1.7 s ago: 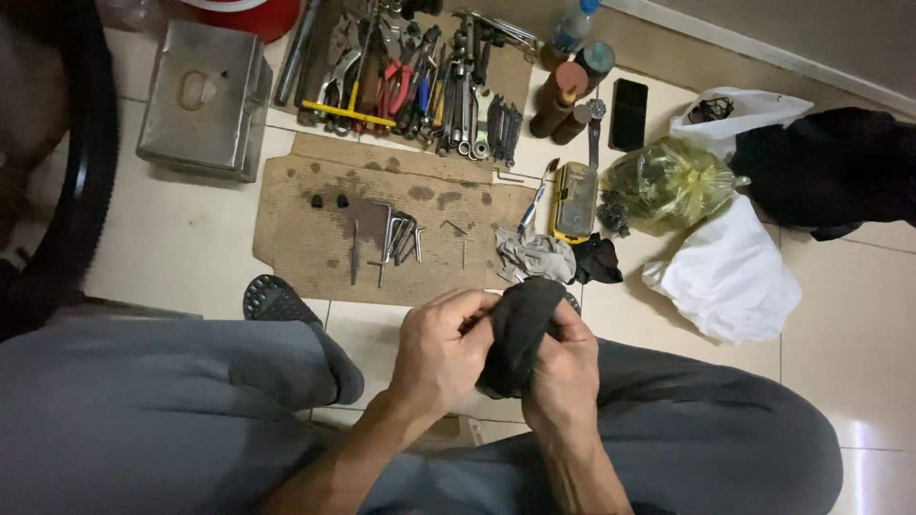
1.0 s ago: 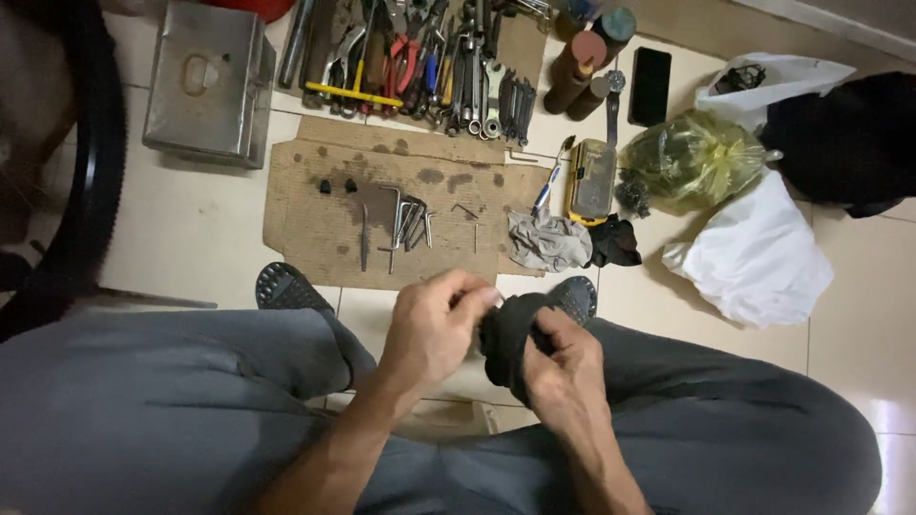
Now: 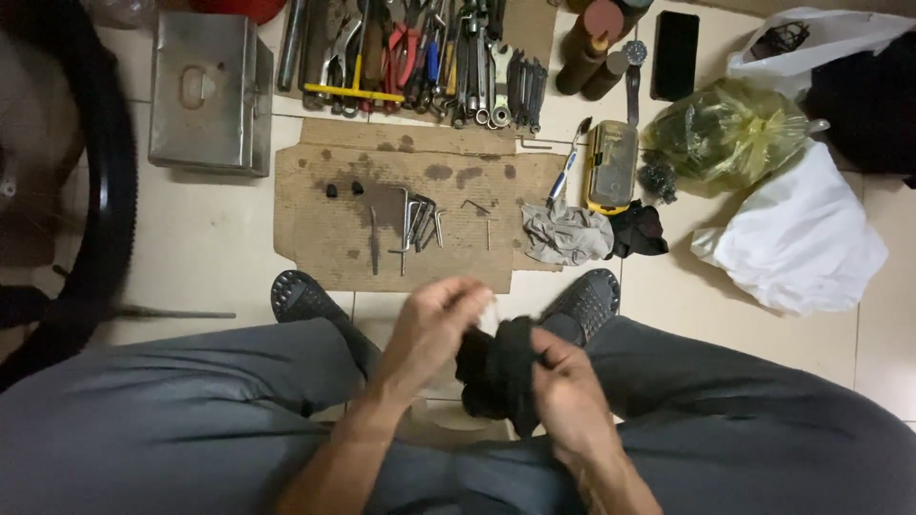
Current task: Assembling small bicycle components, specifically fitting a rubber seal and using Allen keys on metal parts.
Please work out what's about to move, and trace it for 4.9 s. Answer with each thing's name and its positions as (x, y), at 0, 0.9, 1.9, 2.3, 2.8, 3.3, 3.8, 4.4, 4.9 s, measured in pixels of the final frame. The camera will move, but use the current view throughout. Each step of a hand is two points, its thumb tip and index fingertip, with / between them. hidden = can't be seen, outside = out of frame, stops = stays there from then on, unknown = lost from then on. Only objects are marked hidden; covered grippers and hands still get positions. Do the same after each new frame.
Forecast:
black cleaning rag: (499, 372) (482, 358) (505, 340) (532, 319) (509, 355) (532, 360) (529, 359) (498, 381) (505, 388)
small silver Allen key: (494, 305) (435, 236) (437, 228) stops
small brass-toned Allen key: (488, 233) (488, 233) (493, 226) (511, 219) hidden hidden hidden (489, 333) (502, 332)
left hand: (484, 293)/(489, 294) (429, 216)/(430, 222) (491, 238)/(484, 243) (504, 241)/(502, 239) (492, 344)/(504, 355) (509, 359)/(519, 362) (498, 352)/(505, 339) (481, 329)/(495, 310) (490, 331)/(505, 330)
right hand: (496, 355)/(484, 352) (476, 382)/(481, 382) (521, 335)/(507, 322) (543, 300)/(542, 315) (507, 325)/(505, 344) (527, 338)/(540, 353) (531, 332)/(531, 356) (500, 355)/(505, 387) (503, 363)/(488, 360)

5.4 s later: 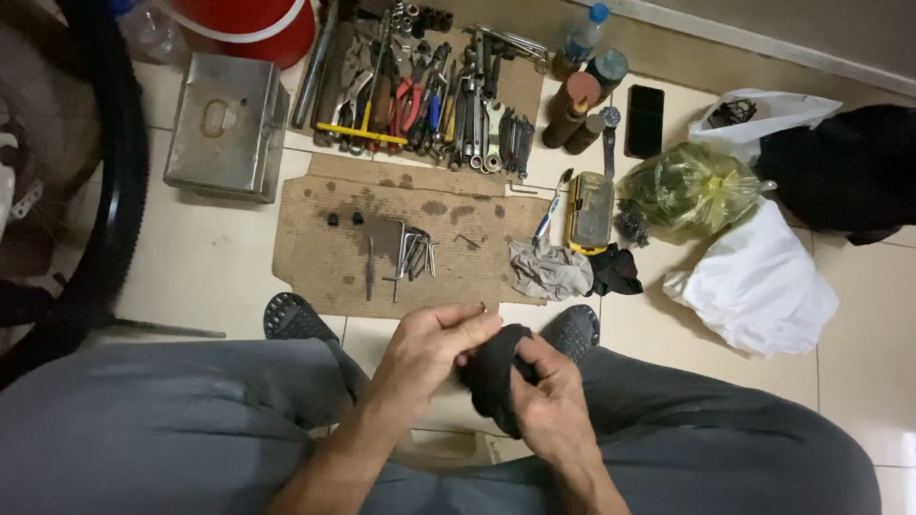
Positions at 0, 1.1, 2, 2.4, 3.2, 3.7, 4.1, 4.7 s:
black cleaning rag: (495, 375) (465, 372) (463, 363) (459, 356) (490, 342) (508, 355) (523, 349) (501, 356)
small brass-toned Allen key: (482, 309) (431, 256) hidden hidden (431, 257) stops
small dark Allen key: (468, 240) (468, 240) (464, 245) hidden hidden hidden (492, 322) (486, 335)
left hand: (492, 318)/(499, 329) (428, 242)/(419, 254) (451, 237)/(452, 235) (451, 248)/(452, 250) (461, 314)/(465, 315) (483, 330)/(493, 322) (474, 328)/(475, 337) (454, 322)/(459, 318)
right hand: (491, 351)/(491, 372) (463, 388)/(468, 396) (462, 379)/(453, 365) (470, 363)/(466, 342) (477, 327)/(484, 331) (511, 331)/(520, 330) (520, 328)/(550, 346) (500, 362)/(507, 335)

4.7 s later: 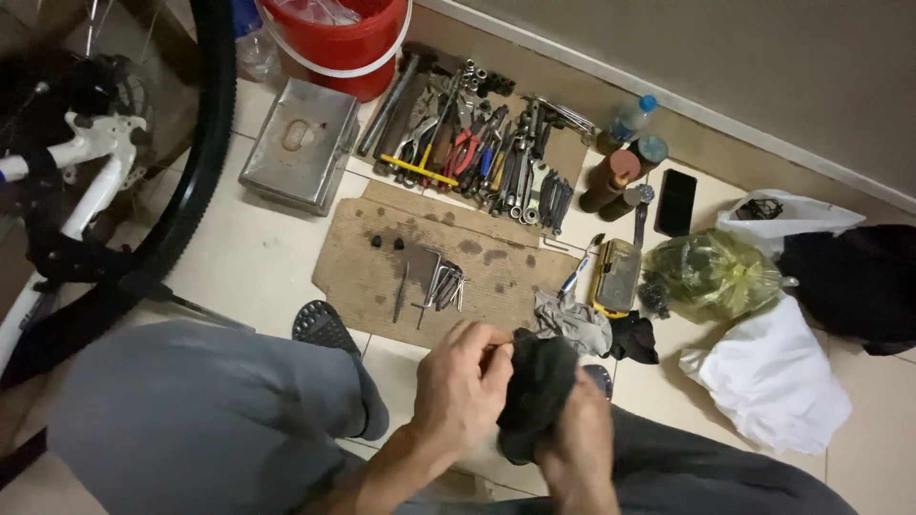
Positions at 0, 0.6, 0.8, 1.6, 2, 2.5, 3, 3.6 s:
black cleaning rag: (535, 391) (537, 393) (510, 413) (540, 396) (537, 399) (543, 385) (471, 430) (480, 417)
left hand: (504, 347)/(507, 345) (522, 352)/(523, 346) (526, 349)/(529, 346) (514, 359)/(514, 359) (513, 359)/(516, 367) (520, 360)/(522, 370) (460, 284)/(464, 288) (464, 279)/(460, 283)
right hand: (534, 396)/(544, 372) (534, 371)/(535, 362) (514, 393)/(505, 391) (540, 382)/(547, 389) (548, 371)/(542, 386) (551, 374)/(549, 389) (474, 422)/(474, 433) (487, 435)/(474, 417)

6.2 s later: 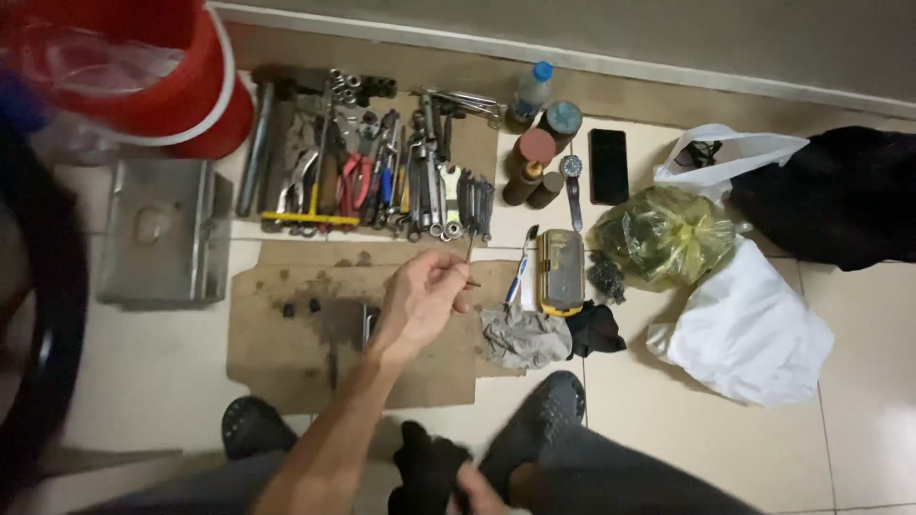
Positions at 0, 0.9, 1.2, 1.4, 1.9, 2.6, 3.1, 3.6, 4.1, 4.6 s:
black cleaning rag: (426, 469) (483, 366) (483, 372) (492, 361) (482, 376) (497, 373) (492, 385) (455, 425) (465, 431) (506, 405)
long thin Allen key: (469, 249) (422, 448) (412, 467) (404, 483) hidden hidden (397, 495) (401, 499) (405, 502) (454, 456)
left hand: (463, 269)/(469, 271) (418, 458)/(431, 437) (398, 471)/(413, 449) (396, 487)/(407, 469) (406, 495)/(407, 472) outside/(407, 495) (392, 512)/(387, 487) (382, 486)/(399, 445) (371, 494)/(392, 485) (427, 485)/(440, 456)
right hand: (465, 475)/(467, 460) (468, 393)/(470, 381) (457, 403)/(458, 391) (458, 410)/(460, 402) (453, 416)/(449, 410) (463, 414)/(458, 412) (461, 435)/(456, 435) (429, 472)/(423, 467) (453, 479)/(452, 478) (475, 457)/(484, 472)

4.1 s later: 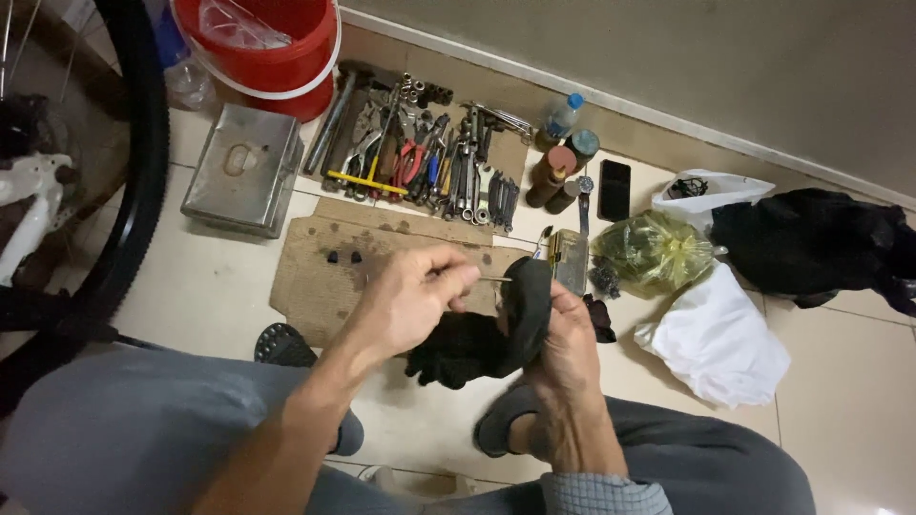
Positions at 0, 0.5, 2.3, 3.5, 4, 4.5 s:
black cleaning rag: (494, 332) (528, 316) hidden (542, 306) stops
long thin Allen key: (494, 279) (515, 282) hidden hidden hidden hidden
left hand: (470, 274)/(480, 278) (495, 298)/(499, 294) (405, 304)/(397, 304) (382, 269)/(371, 270) (397, 309)/(398, 309) (396, 297)/(396, 302)
right hand: (515, 294)/(513, 295) (530, 284)/(535, 297) unknown

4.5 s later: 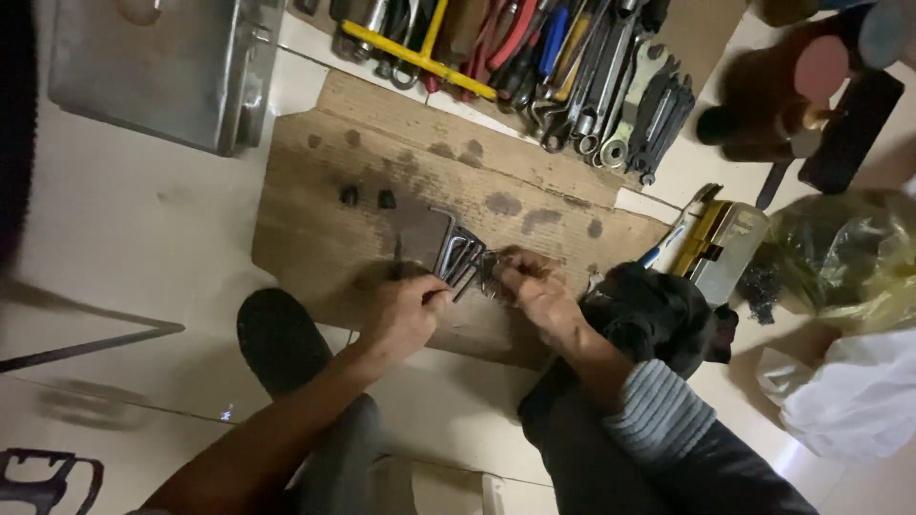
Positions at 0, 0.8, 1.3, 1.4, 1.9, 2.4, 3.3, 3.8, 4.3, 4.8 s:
left hand: (451, 295)/(448, 290) (472, 323)/(468, 320) (472, 303)/(469, 299) (474, 293)/(474, 288) (498, 264)/(500, 249) (494, 263)/(485, 249) (489, 251)/(496, 234) (521, 270)/(503, 235) (523, 258)/(517, 231) (507, 256)/(503, 244)
right hand: (492, 267)/(494, 269) (482, 290)/(496, 271) (493, 291)/(503, 265) (496, 285)/(501, 271) (486, 288)/(494, 282) (492, 283)/(501, 280) (493, 270)/(501, 269) (497, 271)/(502, 274) (499, 272)/(506, 272) (510, 266)/(506, 279)

